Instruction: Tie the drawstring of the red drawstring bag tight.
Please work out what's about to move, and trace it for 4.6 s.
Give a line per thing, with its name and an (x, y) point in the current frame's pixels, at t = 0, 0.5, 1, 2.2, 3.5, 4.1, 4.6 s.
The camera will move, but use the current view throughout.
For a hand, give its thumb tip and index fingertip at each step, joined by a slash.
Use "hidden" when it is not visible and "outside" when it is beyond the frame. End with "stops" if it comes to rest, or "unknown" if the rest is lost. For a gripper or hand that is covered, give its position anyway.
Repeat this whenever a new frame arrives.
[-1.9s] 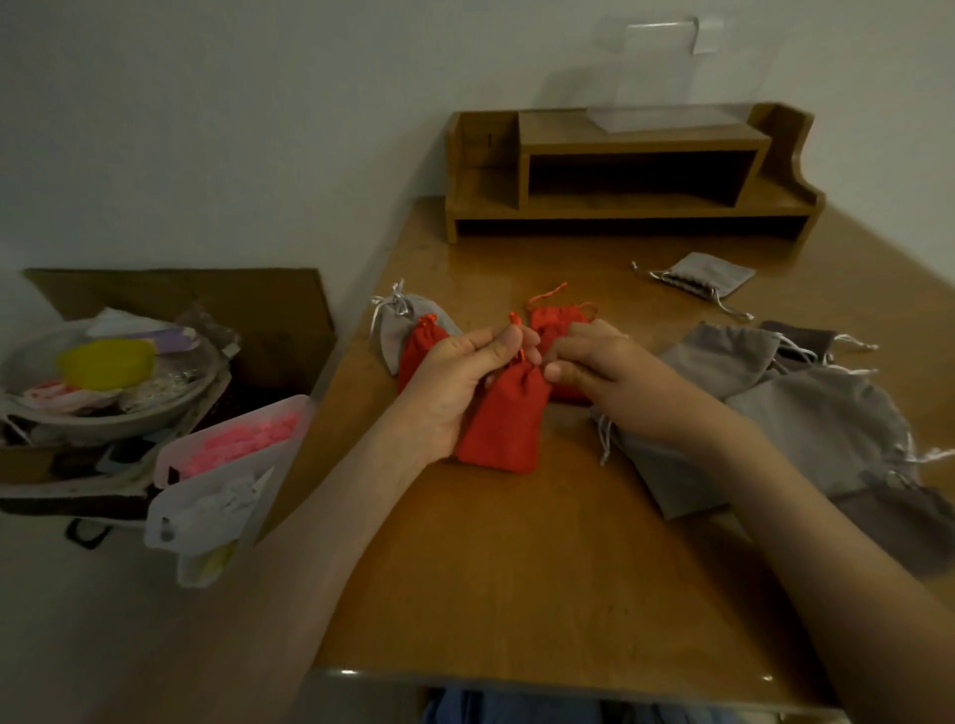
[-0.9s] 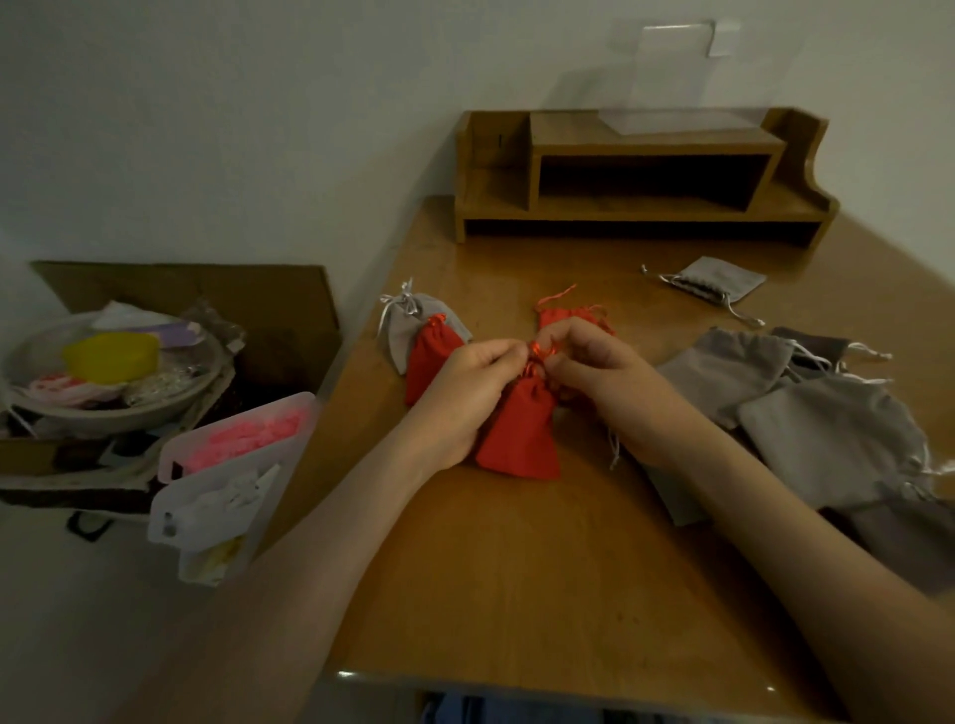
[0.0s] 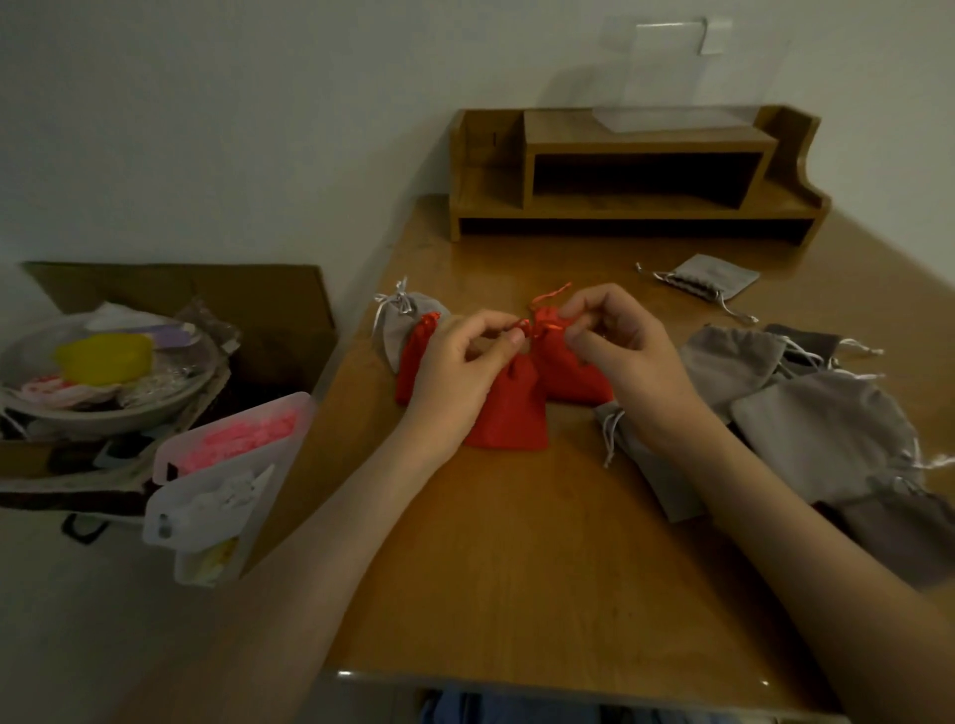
red drawstring bag: (513, 403) (539, 413) (521, 426) (569, 424) (542, 382) (566, 404) (526, 435)
left hand: (522, 327)/(531, 318) (524, 334)/(507, 319) (507, 321)/(508, 340) (521, 319)/(547, 350) (504, 322)/(491, 336) (522, 323)/(505, 338) (518, 319)/(508, 341)
right hand: (562, 328)/(557, 317) (569, 313)/(553, 304) (579, 309)/(571, 310) (543, 362)/(542, 366) (577, 326)/(574, 335) (575, 344)/(536, 334) (582, 373)/(517, 350)

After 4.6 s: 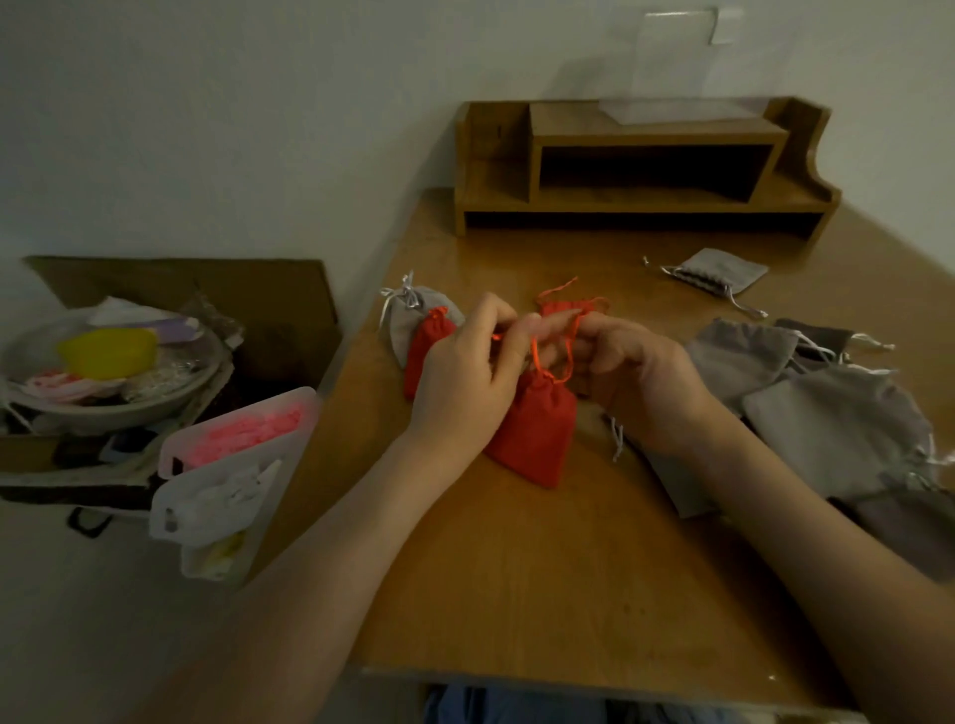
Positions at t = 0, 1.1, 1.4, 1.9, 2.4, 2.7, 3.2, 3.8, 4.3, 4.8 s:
red drawstring bag: (536, 430) (565, 415) (575, 419) (525, 396) (517, 405) (519, 403) (533, 410) (537, 421) (556, 429) (558, 428)
left hand: (527, 313)/(517, 335) (556, 343)/(563, 358) (564, 345)/(577, 325) (542, 327)/(544, 335) (512, 317)/(531, 329) (523, 318)/(541, 332) (530, 325)/(525, 319) (528, 338)/(545, 333) (546, 344)/(555, 365) (536, 339)/(544, 364)
right hand: (592, 367)/(526, 344) (549, 325)/(555, 337) (549, 327)/(551, 329) (536, 339)/(534, 368) (540, 336)/(552, 373) (542, 344)/(517, 341) (566, 324)/(555, 354) (538, 350)/(533, 354) (540, 359)/(539, 345) (533, 356)/(541, 345)

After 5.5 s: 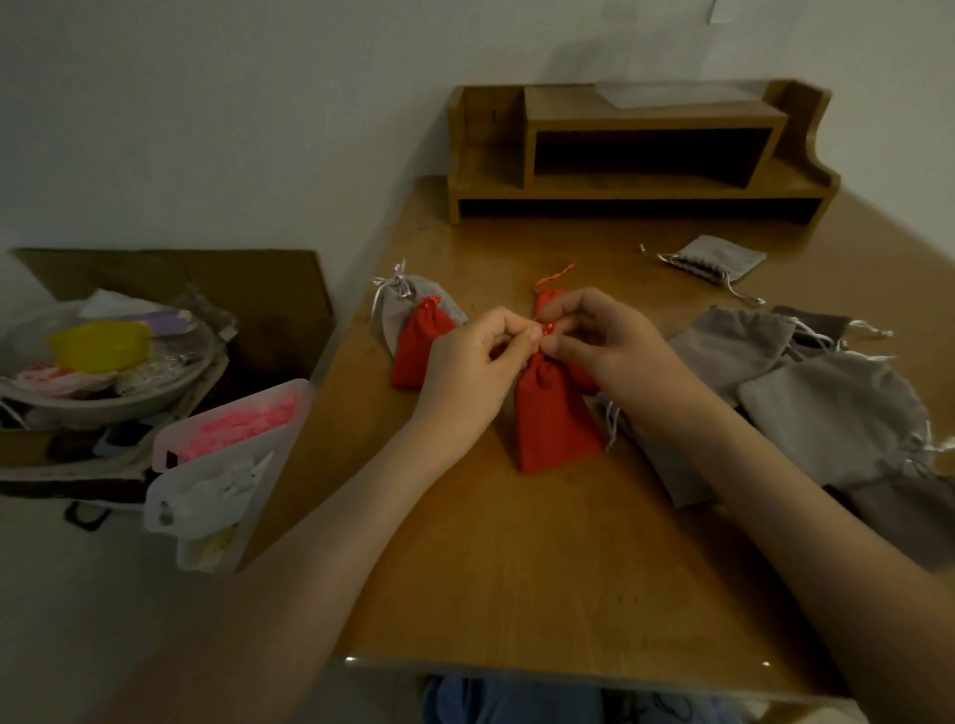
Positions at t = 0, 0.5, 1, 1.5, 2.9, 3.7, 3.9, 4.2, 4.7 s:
red drawstring bag: (554, 417) (544, 407) (543, 409) (534, 407) (533, 419) (527, 420) (527, 419) (531, 408) (528, 405)
left hand: (535, 328)/(544, 337) (527, 322)/(534, 324) (528, 322)/(545, 314) (536, 319)/(554, 314) (534, 345)/(543, 342) (523, 339)/(524, 325) (530, 334)/(526, 319) (528, 325)/(523, 313) (530, 318)/(540, 305)
right hand: (537, 341)/(536, 319) (535, 327)/(535, 330) (536, 327)/(544, 313) (541, 339)/(537, 351) (538, 359)/(545, 349) (533, 351)/(528, 347) (533, 348)/(531, 343) (538, 333)/(532, 335) (548, 334)/(534, 325)

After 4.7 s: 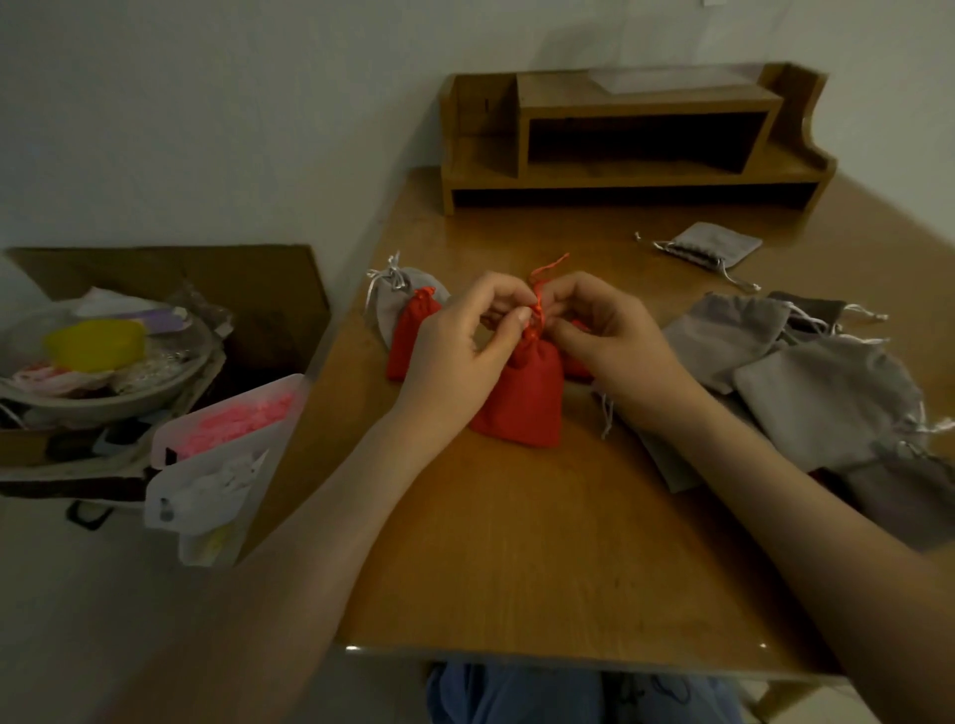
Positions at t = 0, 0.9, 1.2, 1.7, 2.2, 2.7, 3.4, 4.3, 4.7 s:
red drawstring bag: (524, 394) (566, 392) (551, 401) (550, 405) (547, 382) (541, 375) (524, 380) (544, 361) (444, 350)
left hand: (524, 307)/(534, 294) (527, 327)/(539, 324) (522, 326)/(510, 292) (533, 318)/(527, 287) (531, 301)/(542, 288) (518, 304)/(529, 301) (521, 301)/(504, 292) (523, 305)/(507, 301) (430, 272)/(413, 280)
right hand: (544, 323)/(529, 314) (547, 322)/(544, 326) (537, 329)/(540, 309) (527, 335)/(528, 332) (536, 313)/(534, 327) (545, 310)/(529, 318) (527, 320)/(527, 323) (540, 316)/(535, 324) (565, 328)/(590, 285)

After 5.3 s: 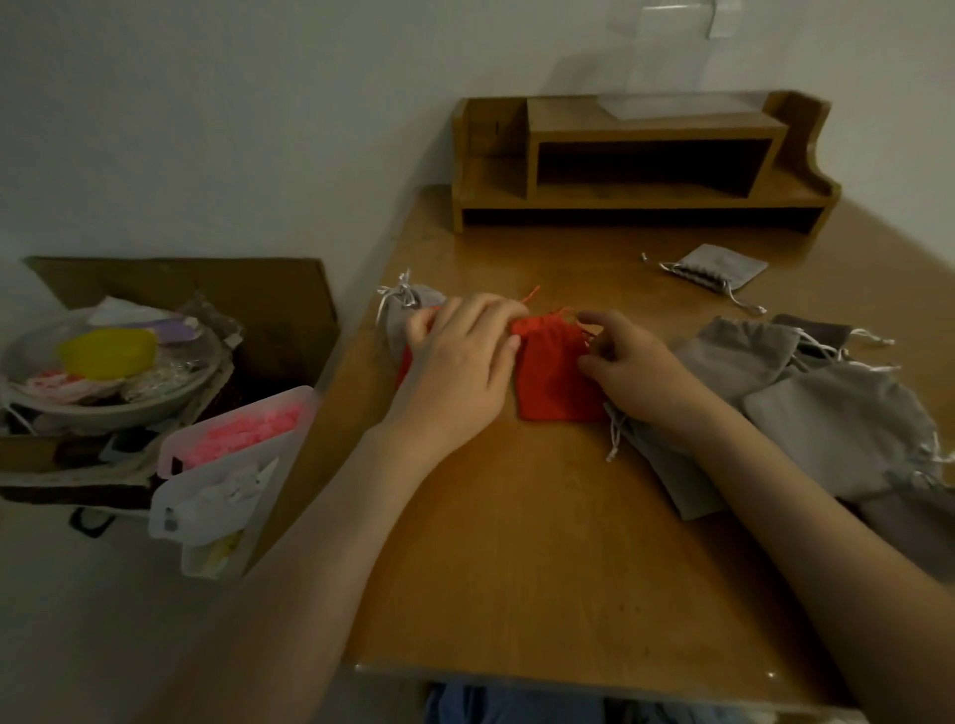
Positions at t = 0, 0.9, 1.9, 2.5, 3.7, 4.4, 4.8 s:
red drawstring bag: (557, 372) (538, 376) (551, 358) (601, 382) (573, 385) (583, 414) (571, 389)
red drawstring bag: (533, 325) hidden hidden (551, 336) stops
left hand: (509, 331)/(523, 309) (508, 310)/(514, 320) (457, 289)/(470, 296) (520, 323)/(512, 335) (532, 326)/(522, 305) (563, 341)/(579, 369) (519, 307)/(552, 312)
right hand: (578, 349)/(572, 305) (544, 336)/(546, 322) (602, 289)/(598, 328) (603, 281)/(609, 317) (575, 301)/(581, 325) (559, 300)/(544, 319) (549, 338)/(544, 334)

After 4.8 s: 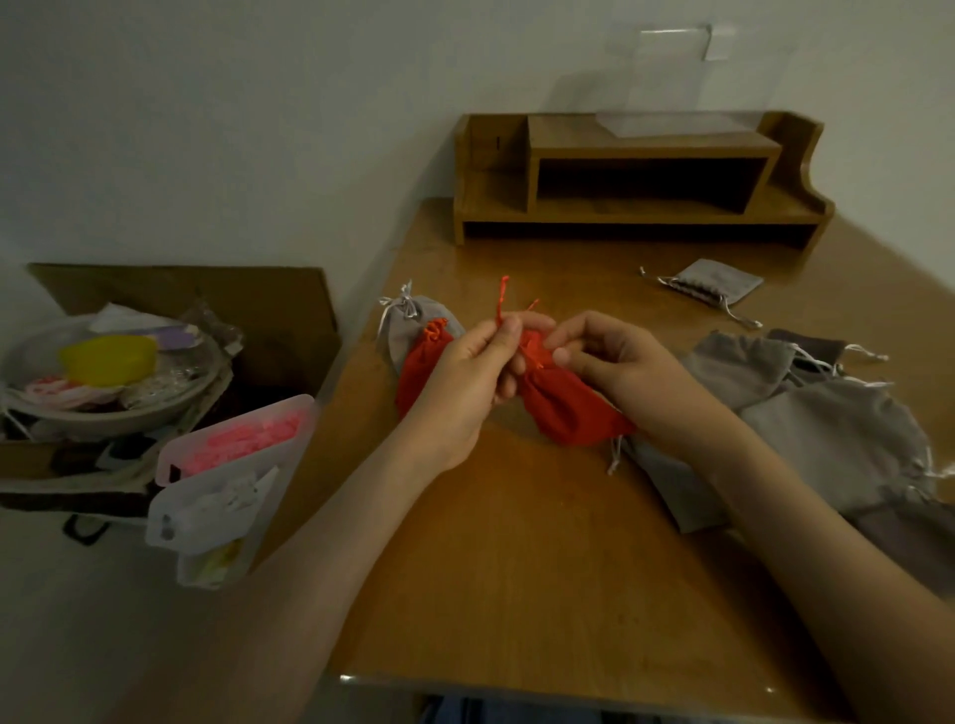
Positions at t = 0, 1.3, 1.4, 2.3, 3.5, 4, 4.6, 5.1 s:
red drawstring bag: (570, 403) (575, 417) (576, 416) (566, 423) (583, 425) (568, 426) (559, 424) (556, 372)
left hand: (519, 321)/(551, 326) (527, 344)/(554, 333) (529, 346)/(555, 340) (532, 355)/(524, 357) (549, 352)/(537, 350) (545, 354)/(536, 354) (545, 349)/(534, 342) (492, 338)/(505, 342)
right hand: (548, 351)/(543, 347) (542, 358)/(541, 365) (543, 357)/(537, 363) (548, 353)/(543, 369) (561, 337)/(550, 342) (587, 339)/(571, 347) (560, 343)/(547, 348) (613, 328)/(579, 324)

